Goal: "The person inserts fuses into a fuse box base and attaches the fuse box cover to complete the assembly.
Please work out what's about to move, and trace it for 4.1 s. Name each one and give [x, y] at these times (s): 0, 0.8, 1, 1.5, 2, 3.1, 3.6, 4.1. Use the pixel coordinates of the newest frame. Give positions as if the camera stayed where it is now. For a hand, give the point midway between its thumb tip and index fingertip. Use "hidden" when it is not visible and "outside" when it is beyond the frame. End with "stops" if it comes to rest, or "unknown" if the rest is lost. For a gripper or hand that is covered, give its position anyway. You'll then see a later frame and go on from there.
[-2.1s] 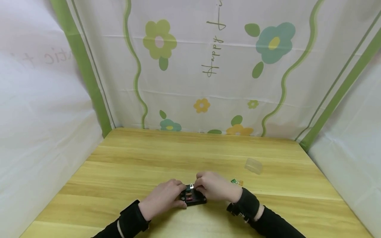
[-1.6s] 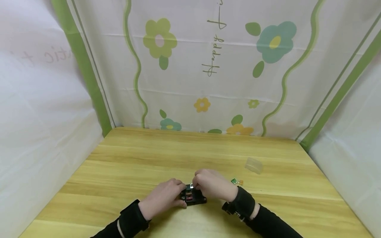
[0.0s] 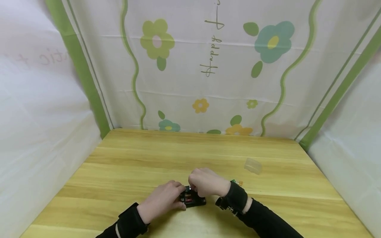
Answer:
right hand: [198, 189] [199, 191] [199, 191] [199, 191] [198, 190] [228, 176] [233, 179] [232, 182]

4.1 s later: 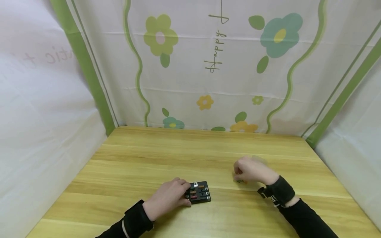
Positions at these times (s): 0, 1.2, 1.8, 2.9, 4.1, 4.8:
green blade fuse: [239, 180] hidden hidden hidden [230, 174] [229, 173]
right hand: [237, 179] [237, 179] [236, 178] [236, 180] [231, 176] [231, 174]

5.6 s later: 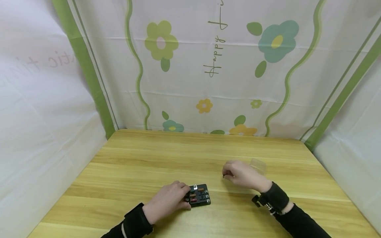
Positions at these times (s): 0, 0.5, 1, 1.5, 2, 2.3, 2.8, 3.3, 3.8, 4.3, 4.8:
green blade fuse: [223, 177] [220, 180] [216, 181] [210, 184] [205, 187] [202, 190] [200, 192] [200, 192] hidden hidden hidden
right hand: [225, 178] [221, 181] [218, 183] [211, 186] [206, 190] [204, 193] [203, 195] stops

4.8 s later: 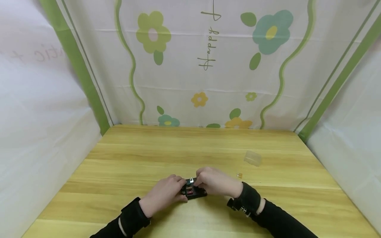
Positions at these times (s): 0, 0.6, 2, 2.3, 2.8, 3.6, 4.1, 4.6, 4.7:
right hand: [197, 188] [199, 190] [197, 189] [197, 191] [197, 191] [198, 190] [198, 190] [211, 179] [215, 177]

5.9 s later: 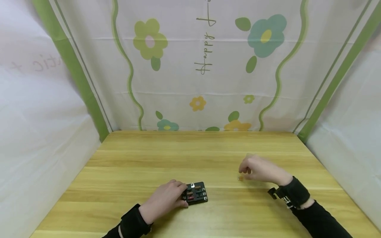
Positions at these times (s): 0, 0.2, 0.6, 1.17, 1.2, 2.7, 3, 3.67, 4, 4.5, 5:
orange blade fuse: [240, 178] [240, 178] [240, 180] [240, 181] [240, 181] hidden hidden hidden hidden hidden [232, 173]
right hand: [243, 176] [242, 178] [242, 181] [240, 183] [240, 183] [244, 183] [241, 183] [240, 182] [239, 181] [239, 177] [233, 174]

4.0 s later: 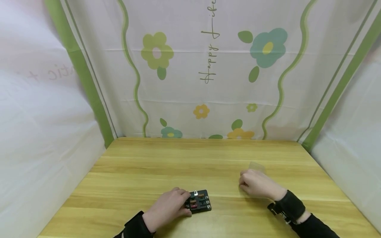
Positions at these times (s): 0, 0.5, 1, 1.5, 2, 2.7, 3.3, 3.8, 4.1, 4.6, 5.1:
orange blade fuse: hidden hidden [236, 180] [231, 182] [228, 185] [225, 185] [222, 185] [216, 189] [212, 190] [207, 194] [203, 196]
right hand: [243, 189] [242, 184] [237, 182] [231, 184] [229, 186] [226, 186] [222, 186] [217, 191] [213, 192] [207, 198] [204, 199]

